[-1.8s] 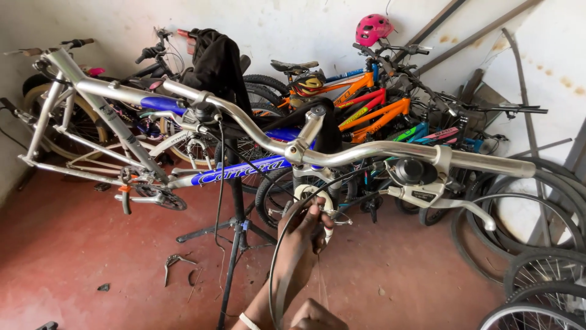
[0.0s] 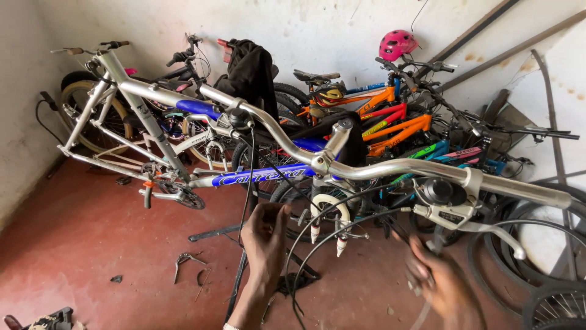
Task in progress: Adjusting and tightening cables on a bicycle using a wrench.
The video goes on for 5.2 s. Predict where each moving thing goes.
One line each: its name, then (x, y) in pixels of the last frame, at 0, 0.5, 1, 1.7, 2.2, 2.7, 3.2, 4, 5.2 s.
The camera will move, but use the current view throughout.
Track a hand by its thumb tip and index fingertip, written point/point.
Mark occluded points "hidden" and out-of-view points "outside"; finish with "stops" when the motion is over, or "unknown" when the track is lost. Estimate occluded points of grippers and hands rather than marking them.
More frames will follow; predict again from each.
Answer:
silver bicycle handlebar and fork: (322, 163) (322, 163) (322, 163) (322, 163) (313, 165) (313, 171) (316, 169) (323, 172) (306, 178)
metal hex wrench: hidden hidden hidden (357, 245) (347, 242) (362, 244) (361, 241) (363, 239) (314, 245)
left hand: (288, 210)/(284, 211) (304, 222)/(303, 221) (328, 244)/(330, 246) (285, 213)/(291, 217) (293, 220)/(295, 221) (292, 220)/(291, 222) (298, 229)/(292, 224) (304, 233)/(290, 227) (273, 226)/(278, 245)

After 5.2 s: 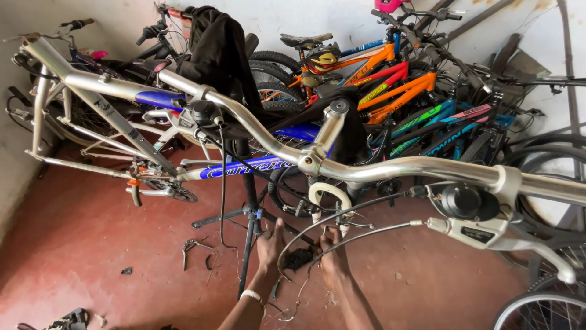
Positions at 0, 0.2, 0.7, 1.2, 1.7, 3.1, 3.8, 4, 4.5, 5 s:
silver bicycle handlebar and fork: (309, 162) (305, 167) (307, 170) (310, 170) (312, 171) (307, 172) (312, 174) (312, 177) (306, 179) (306, 179)
metal hex wrench: (325, 232) (320, 230) (309, 226) hidden hidden hidden (310, 224) hidden hidden hidden
left hand: (280, 219)/(287, 237) (287, 202)/(294, 217) (300, 212)/(302, 214) (299, 215)/(300, 217) (303, 213)/(300, 212) (301, 208)/(306, 222) (302, 210)/(306, 215) (302, 211)/(308, 219) (301, 212)/(302, 228) (302, 214)/(305, 229)
right hand: (322, 232)/(322, 228) (309, 218)/(307, 220) (313, 221)/(310, 223) (310, 221)/(306, 222) (311, 223)/(312, 226) (310, 222)/(305, 229) (317, 219)/(310, 222) (317, 220)/(310, 225) (320, 228)/(306, 231) (314, 227)/(309, 230)

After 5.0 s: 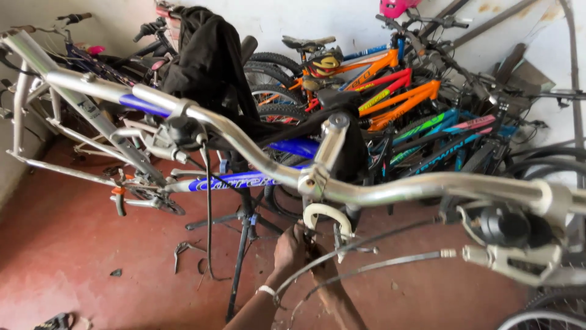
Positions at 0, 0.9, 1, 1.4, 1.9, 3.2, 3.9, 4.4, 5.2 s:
silver bicycle handlebar and fork: (310, 184) (323, 178) (323, 179) (324, 181) (332, 182) (322, 172) (311, 175) (304, 178) (333, 182)
metal V-brake arm: hidden (299, 238) (296, 239) (300, 239) (304, 240) (295, 239) (269, 208) (278, 214) (305, 229)
left hand: (305, 222)/(308, 237) (309, 250)/(307, 227) (307, 250)/(306, 226) (290, 256)/(301, 226) (294, 249)/(307, 228) (294, 238)/(300, 238) (276, 212)/(279, 208) (288, 223)/(286, 224) (319, 239)/(321, 235)
right hand: (318, 235)/(312, 238) (312, 240)/(314, 245) (312, 241)/(314, 246) (310, 245)/(307, 246) (317, 242)/(314, 244) (333, 240)/(325, 242) (353, 248)/(343, 244) (370, 250)/(356, 248) (336, 237)/(333, 238)

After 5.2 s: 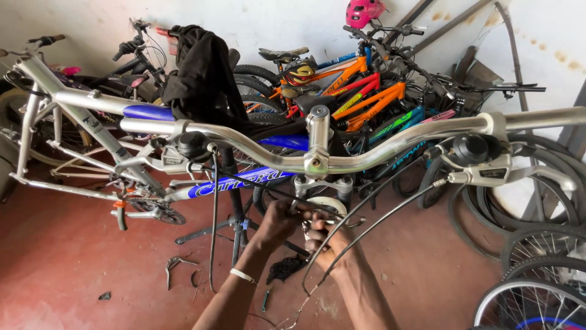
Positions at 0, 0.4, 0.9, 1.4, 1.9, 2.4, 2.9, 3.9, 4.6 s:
silver bicycle handlebar and fork: (316, 164) (302, 165) (300, 165) (298, 162) (294, 158) (299, 151) (296, 147) (300, 150) (291, 148)
left hand: (308, 213)/(309, 210) (310, 218)/(315, 211) (310, 216)/(313, 215) (309, 223)/(312, 212) (312, 215)/(315, 205) (317, 196)/(314, 209) (320, 190)/(320, 199) (323, 191)/(320, 196) (306, 202)/(309, 198)
right hand: (322, 213)/(320, 213) (307, 212)/(307, 217) (308, 205)/(304, 210) (312, 199)/(312, 203) (318, 206)/(305, 205) (325, 205)/(324, 198) (322, 206)/(326, 199) (329, 216)/(329, 221) (320, 197)/(325, 202)

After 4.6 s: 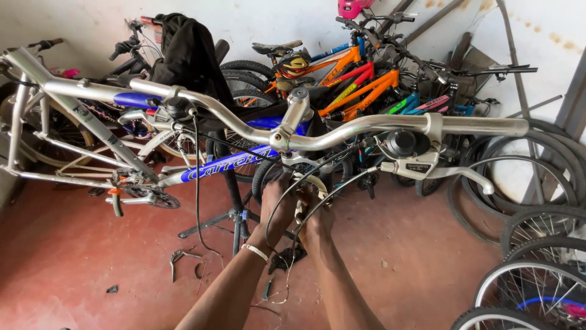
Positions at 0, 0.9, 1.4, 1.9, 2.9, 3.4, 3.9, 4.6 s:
metal hex wrench: hidden hidden hidden hidden (330, 264) (342, 274) (339, 274) (342, 279)
left hand: (293, 191)/(297, 188) (295, 197)/(282, 186) (288, 181)/(285, 168) (297, 186)/(287, 176) (285, 201)/(290, 198) (293, 191)/(291, 204) (291, 197)/(295, 207) (285, 193)/(292, 197)
right hand: (309, 188)/(315, 192) (329, 211)/(331, 214) (323, 193)/(327, 200) (317, 203)/(325, 209) (324, 237)/(319, 240) (337, 244)/(331, 245) (331, 243)/(326, 246) (336, 247)/(331, 249)

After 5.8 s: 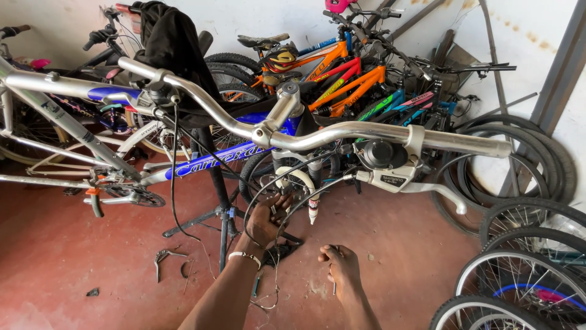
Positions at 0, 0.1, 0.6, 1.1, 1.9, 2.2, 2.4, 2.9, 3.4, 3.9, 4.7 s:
metal hex wrench: (334, 279) (335, 279) (333, 224) hidden hidden (313, 231) (312, 229) (311, 229) (314, 230) (311, 231) (314, 218)
left hand: (277, 196)/(285, 196) (275, 199)/(281, 201) (256, 258)/(258, 271) (292, 204)/(291, 207) (292, 200)/(288, 207) (292, 200)/(292, 210) (291, 201)/(293, 212) (292, 200)/(286, 203) (293, 200)/(294, 204) stops
right hand: (327, 248)/(322, 251) (327, 248)/(322, 251) (315, 223)/(317, 212) (309, 202)/(309, 202) (319, 209)/(315, 210) (318, 206)/(316, 205) (317, 203)/(316, 202) (314, 202)/(313, 201) (316, 204)/(315, 202) (312, 204)/(312, 204) (309, 201)/(310, 202)

